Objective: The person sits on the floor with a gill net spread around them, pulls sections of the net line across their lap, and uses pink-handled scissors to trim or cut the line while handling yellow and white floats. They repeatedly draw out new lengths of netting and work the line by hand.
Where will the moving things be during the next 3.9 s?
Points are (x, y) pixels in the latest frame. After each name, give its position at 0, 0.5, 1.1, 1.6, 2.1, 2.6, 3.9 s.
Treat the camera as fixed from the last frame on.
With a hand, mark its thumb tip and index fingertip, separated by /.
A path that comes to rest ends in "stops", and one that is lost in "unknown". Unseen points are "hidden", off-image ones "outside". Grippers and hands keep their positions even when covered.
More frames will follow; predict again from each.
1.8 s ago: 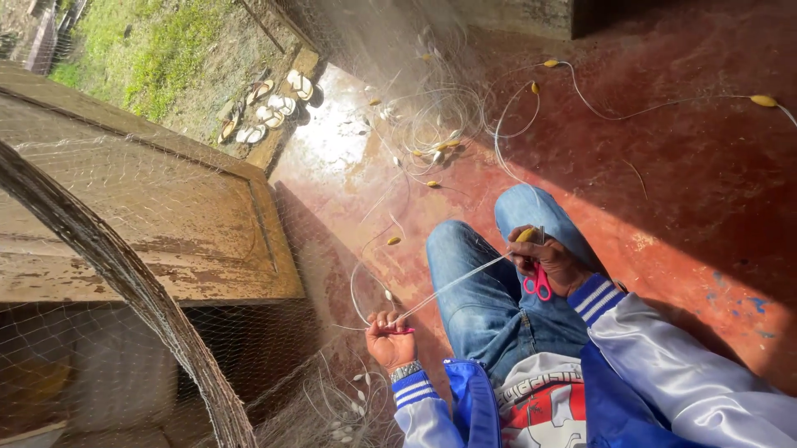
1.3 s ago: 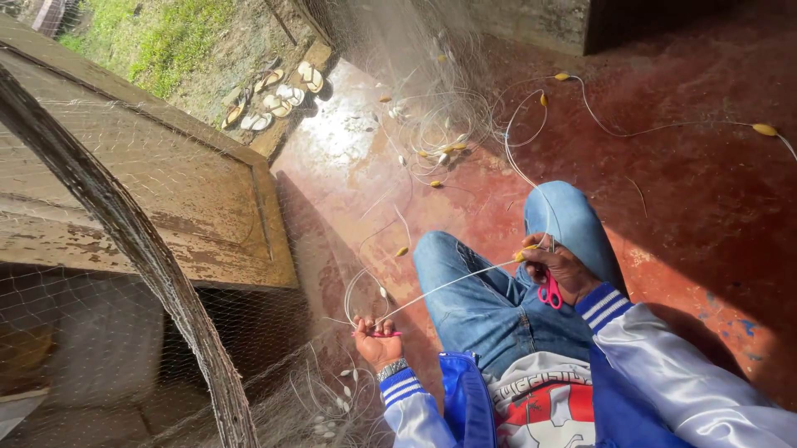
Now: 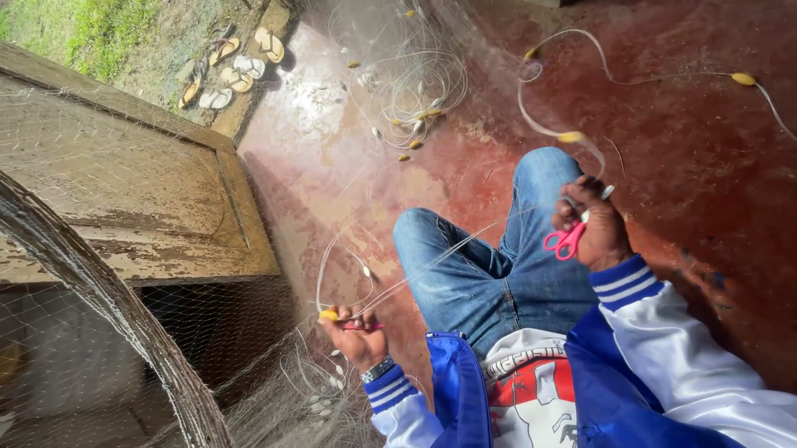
pink-handled scissors: (568, 238) (627, 229) (664, 231) (637, 238) (537, 288) (508, 310) (568, 282)
pink netting needle: (361, 327) (338, 331) (357, 321) (346, 331) (371, 318) (439, 292) (367, 318)
gill net line with yellow floats: (455, 249) (480, 248) (497, 248) (483, 248) (506, 251) (469, 282) (455, 254)
left hand: (320, 319)/(334, 307) (296, 330)/(310, 319) (321, 310)/(333, 300) (306, 325)/(319, 314) (346, 295)/(356, 289) (447, 285)/(460, 279) (344, 302)/(349, 296)
right hand: (568, 187)/(580, 187) (654, 172)/(656, 174) (698, 182)/(697, 181) (662, 189)/(658, 186) (530, 236)/(526, 229) (479, 274)/(475, 261) (552, 228)/(547, 232)

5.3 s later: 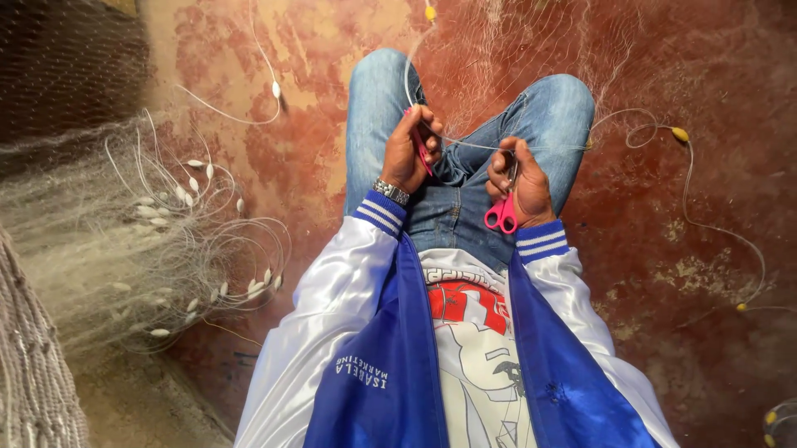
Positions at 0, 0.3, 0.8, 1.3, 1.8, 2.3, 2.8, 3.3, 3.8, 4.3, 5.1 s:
pink netting needle: (420, 146) (359, 141) (343, 164) (430, 147) (416, 171) (415, 173) (414, 174) (416, 171) (415, 172) (415, 172) (394, 424)
gill net line with yellow floats: (471, 144) (433, 137) (431, 154) (463, 153) (461, 164) (461, 168) stops
left hand: (415, 106)/(428, 114) (332, 101)/(342, 104) (329, 125)/(333, 118) (443, 143)/(443, 156) (424, 135)/(437, 148) (423, 135)/(434, 150) (422, 135)/(433, 149) (421, 133)/(434, 147) (421, 133)/(433, 147) (423, 133)/(434, 148) (389, 439)/(454, 423)

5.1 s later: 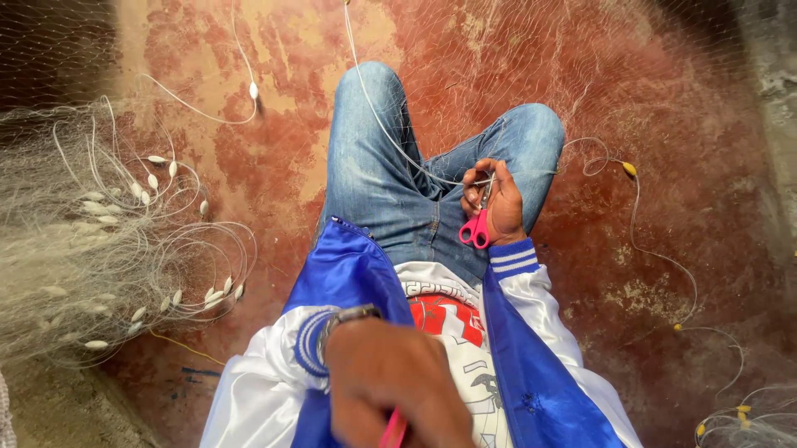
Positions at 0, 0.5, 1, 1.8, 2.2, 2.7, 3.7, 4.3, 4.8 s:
pink-handled scissors: (478, 225) (477, 228) (485, 210) (477, 223) (477, 223) (477, 223) (477, 220) stops
pink netting needle: (395, 428) (439, 310) (467, 236) (418, 178) (420, 174) (420, 174) (398, 172) stops
left hand: (392, 443)/(454, 426) (421, 421)/(441, 421) (482, 262)/(500, 263) (441, 167)/(440, 170) (441, 166)/(440, 170) (440, 166)/(440, 169) (408, 139)/(416, 141) (391, 130)/(405, 137) (391, 130)/(405, 137)
right hand: (500, 162)/(480, 167) (502, 165)/(479, 167) (502, 166)/(479, 167) (503, 162)/(479, 162) (503, 161)/(479, 161) (502, 161)/(478, 161) (504, 160)/(482, 159) (531, 163)/(511, 158) (530, 163)/(507, 159)

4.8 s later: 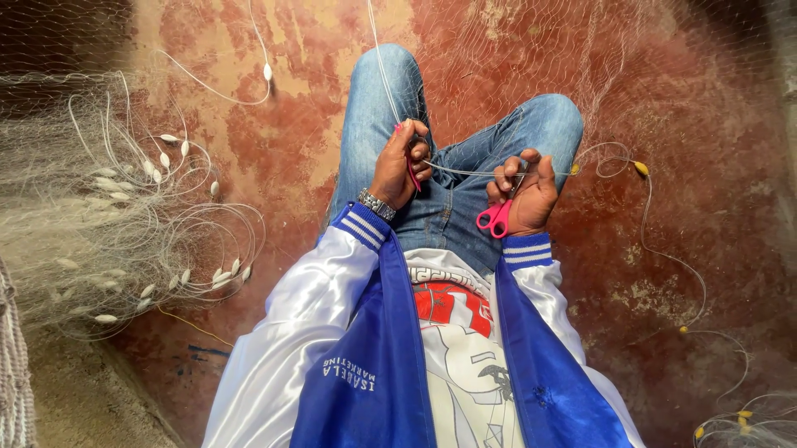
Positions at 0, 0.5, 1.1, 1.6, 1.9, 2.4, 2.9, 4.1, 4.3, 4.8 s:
pink-handled scissors: (498, 215) (496, 216) (562, 224) (519, 236) (480, 206) (504, 215) (581, 260) (527, 275) (528, 279) (502, 242)
pink netting needle: (408, 162) (408, 166) (432, 153) (446, 151) (443, 150) (449, 158) (442, 145) (500, 219) (488, 210) (454, 169)
gill net line with yellow floats: (461, 172) (460, 171) (513, 160) (507, 135) (480, 135) (500, 147) (553, 178) (526, 207) (529, 215) (498, 178)
left hand: (410, 121)/(424, 128) (405, 121)/(421, 129) (449, 122)/(457, 127) (466, 115)/(475, 118) (461, 125)/(469, 131) (471, 123)/(479, 135) (463, 110)/(470, 114) (526, 218)/(526, 208) (516, 222)/(520, 203) (478, 166)/(486, 145)
right hand: (549, 160)/(527, 154) (546, 161)/(525, 157) (614, 173)/(593, 161) (535, 168)/(518, 168) (493, 137)/(475, 134) (542, 156)/(527, 150) (652, 241)/(646, 238) (559, 219)/(536, 207) (564, 224)/(540, 215) (525, 178)/(509, 181)

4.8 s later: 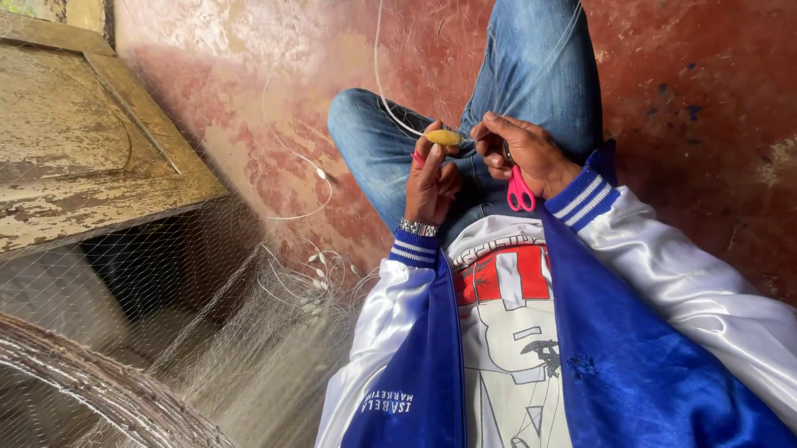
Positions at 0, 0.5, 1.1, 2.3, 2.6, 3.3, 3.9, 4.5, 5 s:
pink-handled scissors: (518, 187) (506, 160) (532, 132) (552, 127) (534, 155) (542, 137) (520, 166) (544, 155) (524, 165)
pink netting needle: (426, 165) (420, 168) (391, 175) (401, 167) (403, 167) (405, 165) (404, 165) (411, 146) (461, 144)
gill net line with yellow floats: (467, 138) (453, 128) (461, 137) (476, 106) (459, 116) (477, 116) (450, 125) (458, 123) (488, 131)
left hand: (439, 147)/(437, 121) (423, 137)/(423, 136) (380, 145)/(387, 142) (395, 140)/(404, 141) (400, 139)/(409, 135) (401, 138)/(413, 136) (419, 140)/(409, 147) (420, 140)/(420, 137) (476, 133)/(472, 131)
right hand: (487, 116)/(476, 133) (467, 105)/(460, 107) (550, 42)/(534, 51) (585, 35)/(572, 47) (500, 94)/(489, 89) (563, 50)/(553, 64) (474, 125)/(459, 113) (517, 90)/(510, 96) (485, 112)/(471, 115)

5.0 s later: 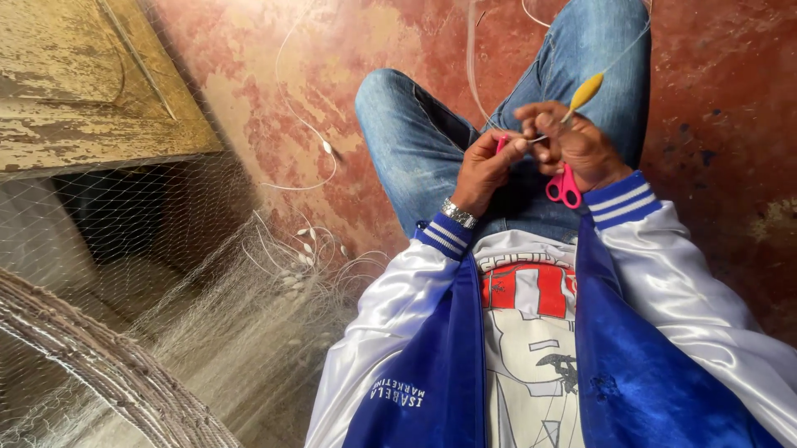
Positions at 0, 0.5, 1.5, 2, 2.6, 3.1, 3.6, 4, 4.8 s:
pink-handled scissors: (565, 182) (610, 178) (569, 183) (557, 193) (597, 164) (588, 169) stops
pink netting needle: (501, 147) (424, 143) (439, 156) (457, 153) (431, 148) stops
gill net line with yellow floats: (533, 139) (521, 127) (478, 113) (495, 153) (509, 108) (513, 125) stops
left hand: (519, 139)/(515, 136) (432, 123)/(442, 130) (448, 131)/(450, 124) (478, 143)/(478, 133) (425, 129)/(424, 124) stops
right hand: (538, 120)/(520, 120) (644, 93)/(627, 111) (558, 105)/(539, 117) (519, 131)/(502, 136) (646, 74)/(627, 89) (628, 77)/(610, 92) (615, 81)/(600, 114) (622, 80)/(605, 111) (618, 97)/(605, 115)

